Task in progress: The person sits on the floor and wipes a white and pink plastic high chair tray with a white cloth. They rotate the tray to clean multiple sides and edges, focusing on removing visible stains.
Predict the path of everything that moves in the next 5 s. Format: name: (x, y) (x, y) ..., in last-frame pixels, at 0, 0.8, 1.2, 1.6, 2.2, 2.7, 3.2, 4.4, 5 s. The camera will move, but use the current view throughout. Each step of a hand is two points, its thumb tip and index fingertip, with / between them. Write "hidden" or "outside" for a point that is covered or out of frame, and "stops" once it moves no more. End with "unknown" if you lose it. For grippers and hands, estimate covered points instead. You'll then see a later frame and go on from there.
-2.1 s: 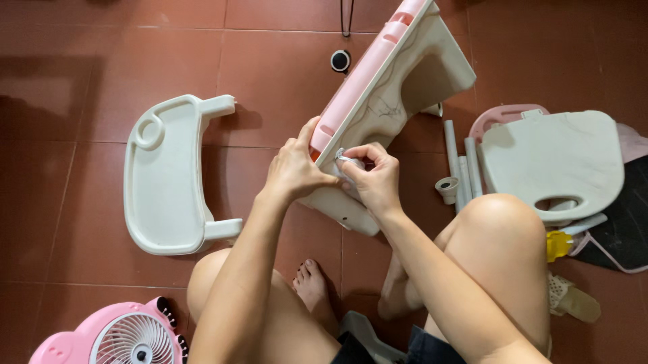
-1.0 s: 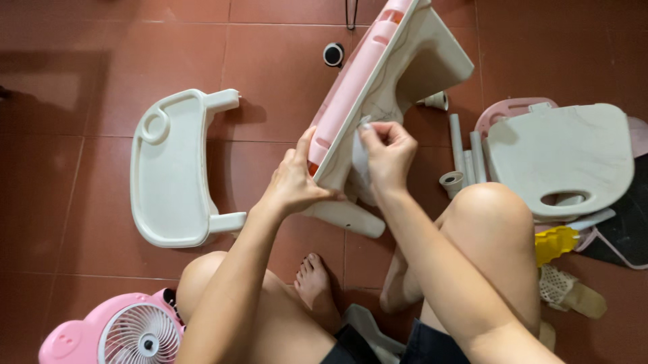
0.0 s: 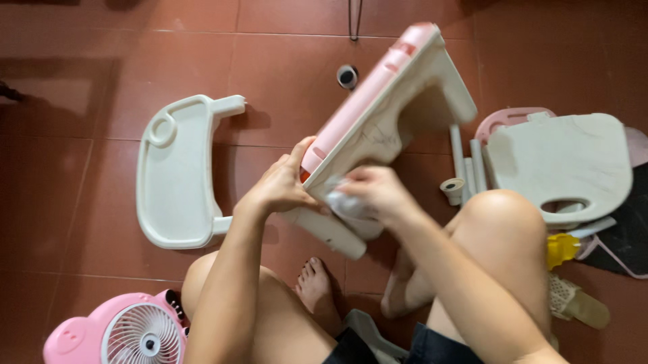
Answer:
white and pink plastic high chair seat: (377, 131) (356, 140) (351, 136) (349, 142) (347, 141) (348, 139) (351, 142) (359, 143) (341, 164)
white cloth: (347, 204) (377, 150) (373, 151) (371, 156) (361, 162) (368, 153) (381, 151) (374, 149) (366, 156)
left hand: (323, 213)/(312, 135) (344, 185)/(311, 134) (346, 183)/(312, 140) (339, 189)/(309, 144) (332, 197)/(304, 143) (338, 191)/(307, 148) (336, 193)/(308, 144) (334, 196)/(308, 148) (360, 182)/(318, 121)
right hand: (343, 180)/(342, 178) (390, 133)/(386, 130) (363, 150)/(400, 105) (365, 142)/(403, 104) (357, 147)/(392, 124) (375, 126)/(394, 119) (402, 114)/(405, 110) (379, 122)/(402, 117) (359, 146)/(383, 132)

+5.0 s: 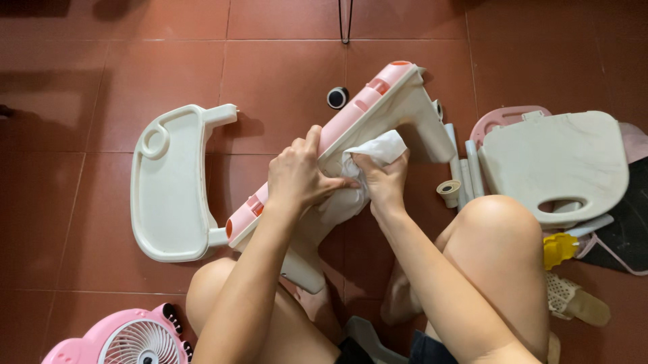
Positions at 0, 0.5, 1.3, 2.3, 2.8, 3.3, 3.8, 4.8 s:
white cloth: (364, 162) (362, 168) (357, 166) (402, 153) (370, 144) (367, 142) (396, 160) (403, 140)
left hand: (359, 189)/(314, 129) (356, 197)/(315, 128) (355, 173)/(312, 131) (351, 163)/(308, 131) (351, 167)/(304, 132) (352, 167)/(305, 129) (349, 160)/(308, 130) (344, 152)/(304, 137)
right hand: (357, 153)/(380, 137) (367, 142)/(391, 129) (356, 140)/(395, 123) (413, 125)/(428, 114) (360, 130)/(375, 122) (373, 123)/(384, 114) (415, 133)/(410, 128) (399, 122)/(417, 105)

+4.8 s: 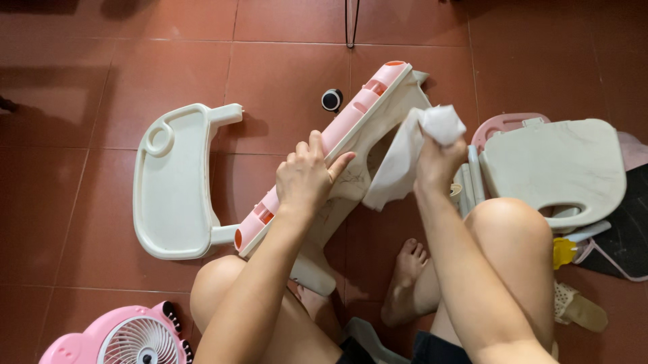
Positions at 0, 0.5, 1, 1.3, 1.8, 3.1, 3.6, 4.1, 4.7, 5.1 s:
white and pink plastic high chair seat: (341, 174) (341, 177) (344, 180) (343, 178) (340, 179) (337, 187) (422, 116) (419, 101) (412, 100) (412, 101)
white cloth: (410, 147) (402, 144) (404, 145) (403, 147) (403, 145) (415, 169) (383, 189) (380, 196) (390, 190) (387, 194)
left hand: (353, 157)/(314, 142) (352, 166)/(318, 138) (353, 168)/(322, 139) (353, 169)/(322, 139) (352, 167)/(321, 142) (360, 184)/(329, 128) (359, 200)/(337, 144) (360, 197)/(346, 129) (366, 201)/(350, 139) (366, 201)/(352, 142)
right hand: (407, 128)/(424, 113) (407, 121)/(437, 89) (406, 127)/(426, 96) (416, 111)/(429, 104) (418, 108)/(427, 103) (415, 134)/(415, 114) (368, 189)/(400, 136) (364, 188)/(396, 135) (386, 173)/(396, 129) (390, 171)/(401, 130)

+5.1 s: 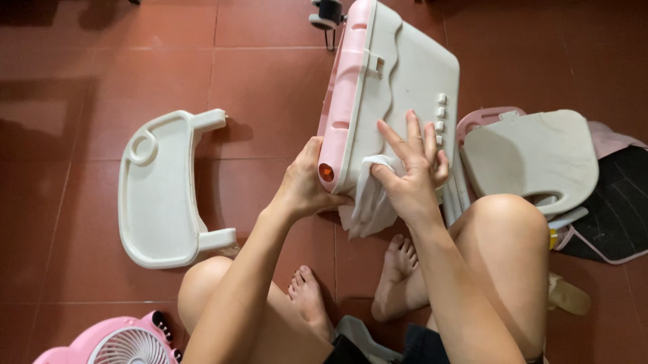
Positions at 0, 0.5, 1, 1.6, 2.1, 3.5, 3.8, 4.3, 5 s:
white and pink plastic high chair seat: (390, 101) (387, 99) (388, 100) (383, 116) (380, 112) (366, 121) stops
white cloth: (371, 194) (436, 182) (399, 205) (382, 221) (433, 180) (417, 124) (409, 115) (423, 122) (422, 122)
left hand: (350, 203)/(334, 144) (341, 195)/(324, 137) (340, 201)/(329, 145) (360, 214)/(337, 164) (336, 208)/(326, 150) (324, 184)/(308, 143) (325, 184)/(309, 144) (329, 174)/(305, 132) (333, 172)/(305, 145)
right hand: (373, 171)/(381, 131) (491, 132)/(487, 132) (373, 165)/(380, 161) (389, 179)/(395, 181) (485, 127)/(479, 125) (357, 162)/(352, 150) (359, 160)/(354, 153) (377, 161)/(382, 155) (358, 157)/(365, 151)

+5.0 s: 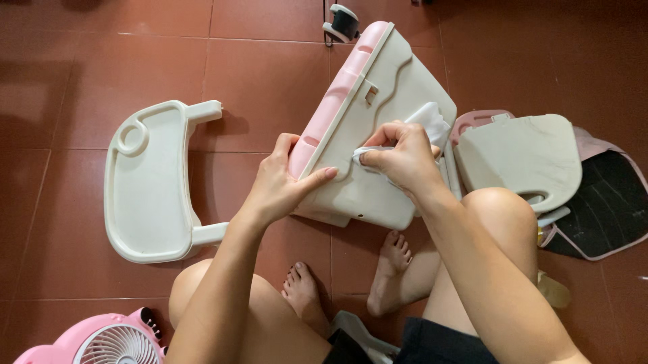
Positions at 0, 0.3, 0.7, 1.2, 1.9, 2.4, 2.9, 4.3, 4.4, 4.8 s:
white and pink plastic high chair seat: (373, 126) (369, 130) (365, 137) (361, 155) (361, 135) (361, 129) (359, 131) (352, 131) (356, 123) (356, 123)
white cloth: (423, 126) (420, 133) (423, 136) (408, 151) (404, 130) (383, 165) (370, 133) (383, 149) (384, 143) (390, 136)
left hand: (335, 173)/(306, 144) (335, 170)/(298, 156) (325, 142)/(296, 158) (329, 134)/(293, 156) (324, 127)/(294, 151) (328, 124)/(298, 151) (329, 124)/(303, 154) (325, 116)/(295, 135) stops
right hand: (359, 158)/(366, 152) (353, 169)/(362, 165) (358, 156)/(369, 153) (347, 182)/(357, 174) (346, 177)/(358, 172) (362, 150)/(372, 144) (357, 129)/(369, 129) (367, 108)/(378, 109) (360, 117)/(373, 115) (371, 97)/(385, 98)

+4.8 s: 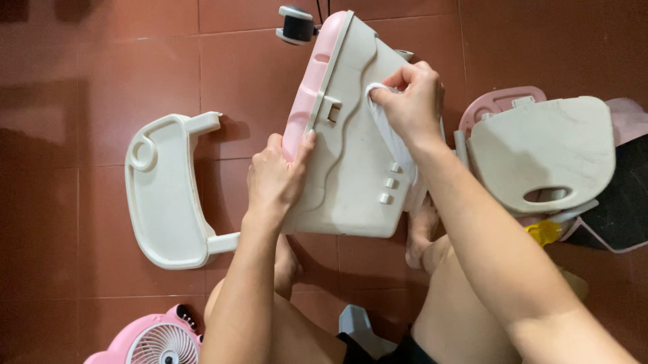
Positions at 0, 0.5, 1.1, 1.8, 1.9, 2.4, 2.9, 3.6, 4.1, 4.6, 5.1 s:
white and pink plastic high chair seat: (352, 131) (346, 146) (345, 148) (346, 148) (351, 149) (338, 151) (329, 170) (334, 166) (333, 157) stops
white cloth: (393, 140) (392, 149) (397, 149) (416, 138) (441, 120) (498, 61) (405, 117) (389, 114) (387, 99) (386, 100) (373, 104)
left hand: (313, 136)/(289, 154) (309, 141)/(288, 156) (311, 144)/(283, 161) (309, 144)/(287, 157) (310, 143)/(286, 158) (300, 138)/(275, 146) (285, 142)/(266, 158) (290, 138)/(269, 157) (298, 126)/(274, 147) (302, 126)/(275, 143) (305, 122)/(275, 139)
right hand: (369, 98)/(385, 96) (369, 101)/(384, 102) (372, 101)/(381, 98) (421, 45)/(425, 50) (471, 30)/(461, 39) (553, 46)/(519, 49) (341, 160)/(342, 151) (396, 112)/(387, 101) (371, 131)/(396, 93) (374, 127)/(394, 84) (349, 144)/(386, 75)

